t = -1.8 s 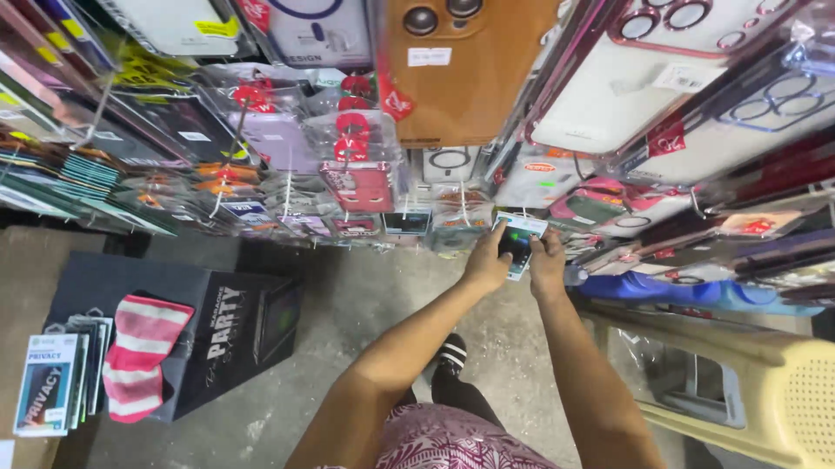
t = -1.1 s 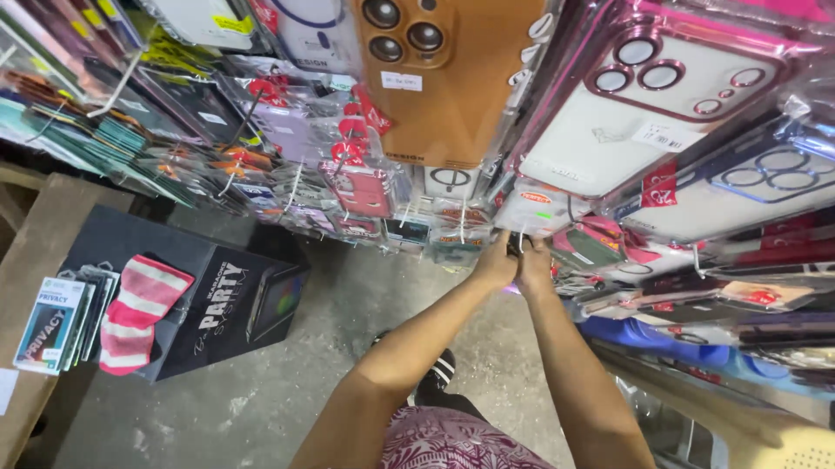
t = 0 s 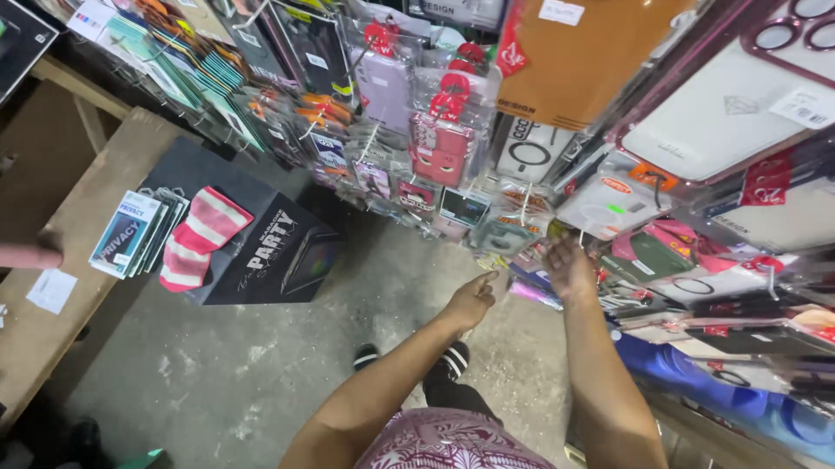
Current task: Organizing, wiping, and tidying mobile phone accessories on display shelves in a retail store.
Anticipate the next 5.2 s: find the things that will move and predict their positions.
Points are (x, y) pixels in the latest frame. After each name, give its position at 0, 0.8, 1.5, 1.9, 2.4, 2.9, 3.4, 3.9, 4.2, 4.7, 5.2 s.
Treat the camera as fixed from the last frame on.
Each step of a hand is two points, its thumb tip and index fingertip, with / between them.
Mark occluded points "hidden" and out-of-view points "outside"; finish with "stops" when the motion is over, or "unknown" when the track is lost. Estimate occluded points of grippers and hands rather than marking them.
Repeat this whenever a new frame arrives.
white and blue privacy screen protector pack: (125, 233) (125, 233) (133, 208) (168, 213) (214, 224) (391, 321) (543, 311) (584, 273) (579, 266) (593, 250) hidden
left hand: (492, 299)/(496, 277) (190, 300)/(203, 282) (101, 228)/(91, 213) (120, 225)/(119, 220) (157, 210)/(162, 172) (358, 309)/(378, 271) (515, 303)/(542, 262) (558, 269)/(599, 246) (557, 258)/(596, 232) (583, 254)/(600, 218) (589, 258)/(602, 232)
right hand: (571, 234)/(567, 238) (199, 291)/(209, 280) (142, 235)/(158, 227) (163, 231)/(177, 220) (201, 239)/(221, 227) (390, 331)/(420, 317) (563, 307)/(587, 304) (601, 267)/(620, 264) (598, 260)/(615, 256) (610, 247)/(619, 240) (626, 236)/(621, 235)

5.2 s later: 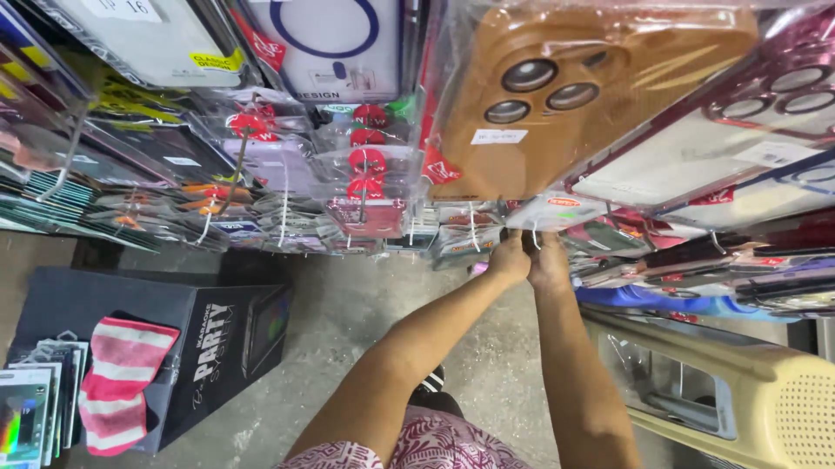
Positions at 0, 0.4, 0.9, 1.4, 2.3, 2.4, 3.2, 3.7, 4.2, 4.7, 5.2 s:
white tempered glass screen protector pack: (22, 419) (22, 419) (22, 419) (22, 419) (39, 399) (29, 400) (157, 419) (399, 437) (521, 336) (530, 270) (534, 241)
left hand: (521, 252)/(523, 223) (489, 312)/(493, 275) (384, 404)/(388, 368) (202, 432)/(210, 399) (14, 413)/(9, 393) (9, 415)/(2, 394) (130, 416)/(125, 366) (382, 424)/(391, 374) (497, 331)/(519, 303) (513, 276)/(531, 254) (525, 254)/(535, 221)
right hand: (544, 223)/(540, 221) (532, 266)/(522, 255) (403, 386)/(404, 363) (224, 439)/(229, 415) (52, 424)/(72, 403) (42, 426)/(61, 399) (177, 422)/(206, 391) (423, 433)/(454, 405) (535, 327)/(557, 309) (536, 266)/(554, 249) (542, 238)/(548, 231)

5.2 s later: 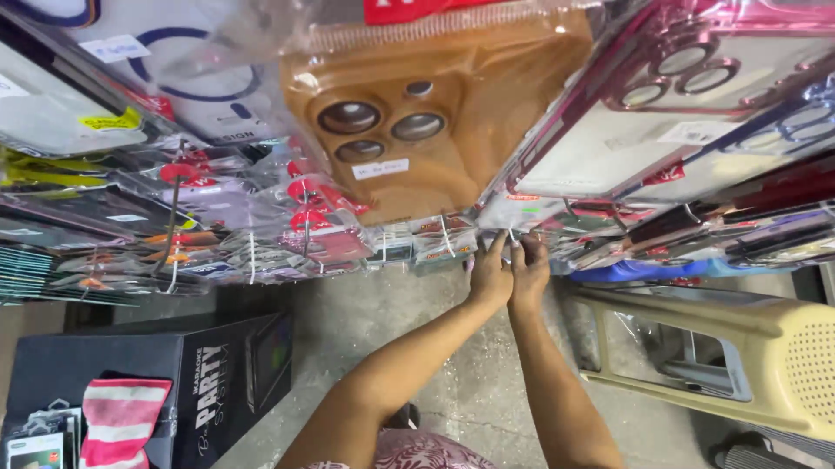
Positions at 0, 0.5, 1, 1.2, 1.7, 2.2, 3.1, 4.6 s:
white tempered glass screen protector pack: (35, 453) (35, 453) (35, 453) (35, 453) (35, 453) (46, 450) outside (494, 366)
left hand: (504, 262)/(508, 229) (512, 267)/(517, 231) (399, 384)/(404, 356) (330, 436)/(336, 400) outside/(110, 453) outside/(20, 456) outside (465, 371)/(478, 336)
right hand: (517, 245)/(523, 237) (516, 240)/(517, 220) (449, 374)/(450, 354) (379, 420)/(382, 395) outside outside/(68, 466) outside/(58, 468) (524, 343)/(537, 324)

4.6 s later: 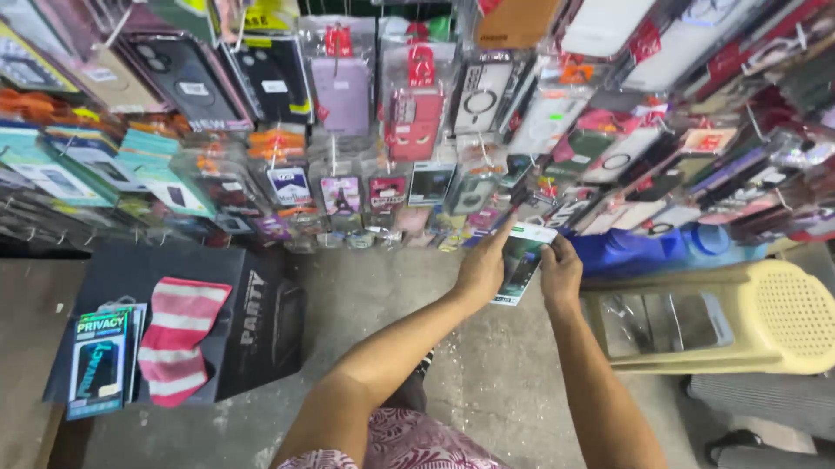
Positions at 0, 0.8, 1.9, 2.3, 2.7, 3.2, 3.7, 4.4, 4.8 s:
white tempered glass screen protector pack: (521, 263) (526, 199) hidden hidden hidden hidden hidden hidden hidden
left hand: (500, 256)/(513, 215) (508, 201)/(521, 171) (515, 219)/(511, 189) (413, 276)/(407, 244) (272, 322)/(274, 297) (180, 395)/(181, 366) (113, 398)/(111, 370) (95, 374)/(94, 351) (60, 378)/(54, 346)
right hand: (544, 246)/(553, 233) (544, 187)/(543, 187) (521, 193)/(517, 184) (442, 263)/(434, 253) (296, 322)/(295, 311) (222, 383)/(227, 369) (127, 394)/(134, 376) (135, 365)/(152, 345) (130, 370)/(152, 347)

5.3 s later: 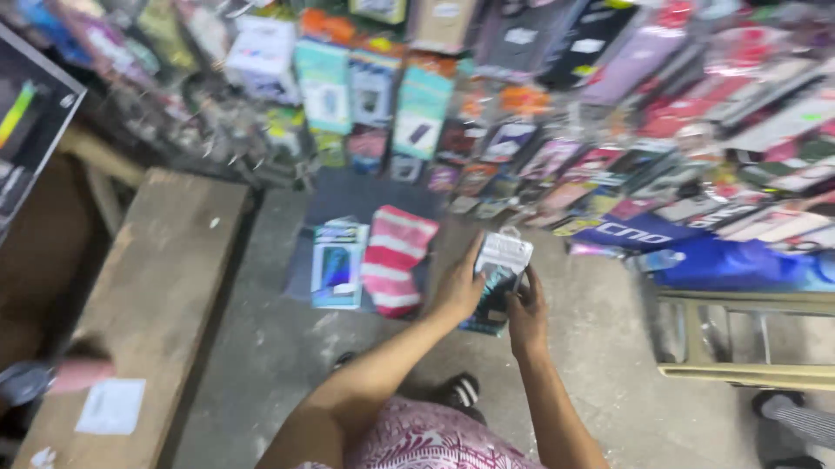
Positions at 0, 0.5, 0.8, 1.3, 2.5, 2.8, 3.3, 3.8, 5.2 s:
black privacy screen protector pack: (496, 283) (698, 319) (749, 275) (785, 217) (741, 174) hidden hidden hidden hidden
left hand: (481, 276)/(480, 234) (687, 306)/(704, 261) (736, 267)/(766, 223) (767, 211)/(811, 181) (743, 177)/(734, 166) (760, 189)/(749, 160) (663, 232)/(652, 202) (502, 286)/(500, 259) (324, 280)/(318, 259)
right hand: (508, 297)/(531, 265) (698, 329)/(728, 302) (746, 287)/(775, 265) (790, 214)/(796, 209) (737, 172)/(734, 165) (743, 172)/(740, 159) (662, 226)/(649, 215) (520, 289)/(512, 267) (350, 280)/(354, 268)

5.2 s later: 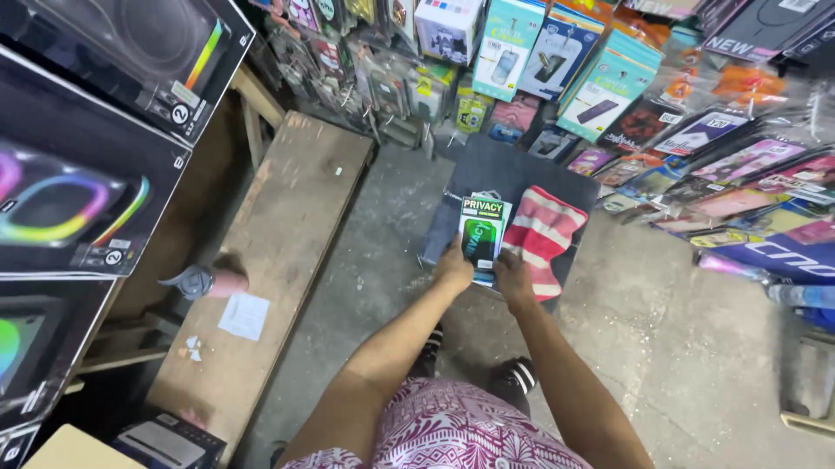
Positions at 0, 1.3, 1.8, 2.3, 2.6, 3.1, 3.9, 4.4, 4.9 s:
black privacy screen protector pack: (480, 240) (715, 364) outside outside outside outside hidden hidden hidden
left hand: (465, 258)/(460, 234) (700, 356)/(711, 308) outside outside outside outside outside outside/(816, 262) (650, 288)/(634, 259)
right hand: (493, 264)/(497, 252) (743, 361)/(757, 338) outside outside outside outside outside outside (721, 321)/(701, 303)

